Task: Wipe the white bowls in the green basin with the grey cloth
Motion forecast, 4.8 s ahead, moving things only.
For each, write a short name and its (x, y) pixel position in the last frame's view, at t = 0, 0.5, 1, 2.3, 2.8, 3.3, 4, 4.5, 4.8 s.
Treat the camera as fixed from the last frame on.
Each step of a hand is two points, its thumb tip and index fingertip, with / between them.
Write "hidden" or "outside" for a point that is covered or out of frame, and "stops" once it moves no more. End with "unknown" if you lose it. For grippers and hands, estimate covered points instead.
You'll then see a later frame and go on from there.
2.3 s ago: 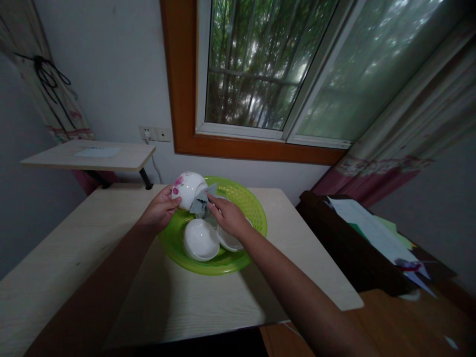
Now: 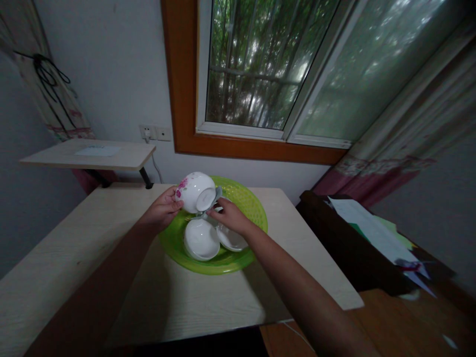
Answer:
grey cloth: (215, 198) (219, 198) (228, 195) (202, 196) (210, 199) (200, 194) (209, 196) (201, 191) (207, 191)
left hand: (186, 203)/(187, 190) (185, 203)/(187, 189) (190, 204)/(189, 190) (197, 208)/(186, 189) (193, 200)/(178, 187) (195, 205)/(184, 189) (194, 204)/(182, 188) (199, 210)/(188, 193) (196, 206)/(185, 190)
right hand: (207, 212)/(208, 206) (208, 205)/(209, 198) (211, 201)/(211, 191) (214, 205)/(203, 193) (216, 204)/(209, 196) (204, 212)/(198, 195) (213, 201)/(209, 188) (202, 217)/(192, 202) (209, 204)/(204, 188)

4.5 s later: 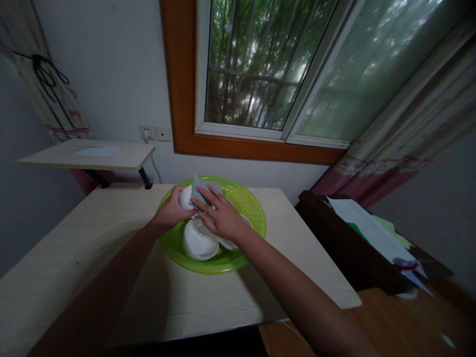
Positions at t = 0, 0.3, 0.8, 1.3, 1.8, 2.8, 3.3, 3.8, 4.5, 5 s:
grey cloth: (200, 191) (206, 192) (209, 197) (201, 192) (210, 196) (218, 198) (209, 192) (211, 190) (209, 191) (200, 192)
left hand: (198, 210)/(188, 193) (195, 206)/(184, 190) (192, 200)/(180, 190) (197, 209)/(187, 194) (192, 202)/(180, 190) (196, 207)/(187, 189) (198, 210)/(188, 191) (194, 204)/(180, 191) (196, 206)/(182, 191) (199, 211)/(185, 196)
right hand: (201, 217)/(191, 202) (208, 204)/(203, 188) (211, 204)/(208, 188) (205, 215)/(196, 199) (210, 206)/(207, 189) (210, 207)/(216, 193) (208, 211)/(204, 196) (210, 206)/(207, 194) (208, 206)/(204, 194) (201, 218)/(194, 197)

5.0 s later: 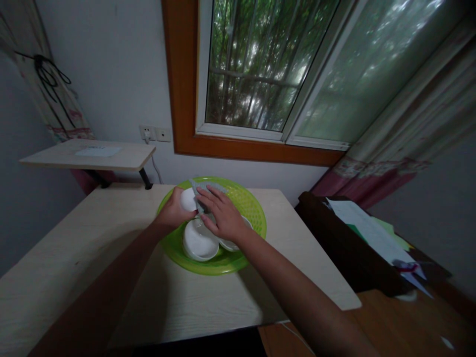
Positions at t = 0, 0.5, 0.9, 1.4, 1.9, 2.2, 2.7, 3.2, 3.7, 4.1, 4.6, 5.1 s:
white bowl with pink flowers: (190, 200) (193, 198) (191, 200) (193, 194) (198, 197) (200, 200) (195, 199) (193, 195) (194, 196) (191, 197) (198, 195) (199, 200)
grey cloth: (200, 192) (208, 194) (199, 192) (215, 198) (220, 198) (221, 201) (207, 188) (208, 189) (207, 189) (201, 187) (220, 200) (219, 202)
right hand: (202, 219)/(195, 198) (210, 205)/(205, 189) (204, 214)/(196, 196) (206, 208)/(210, 187) (206, 209)/(214, 185) (207, 210)/(212, 185) (206, 211)/(205, 188) (208, 207)/(208, 184) (206, 212)/(205, 187) (204, 213)/(198, 191) (206, 207)/(210, 187) (206, 211)/(211, 185)

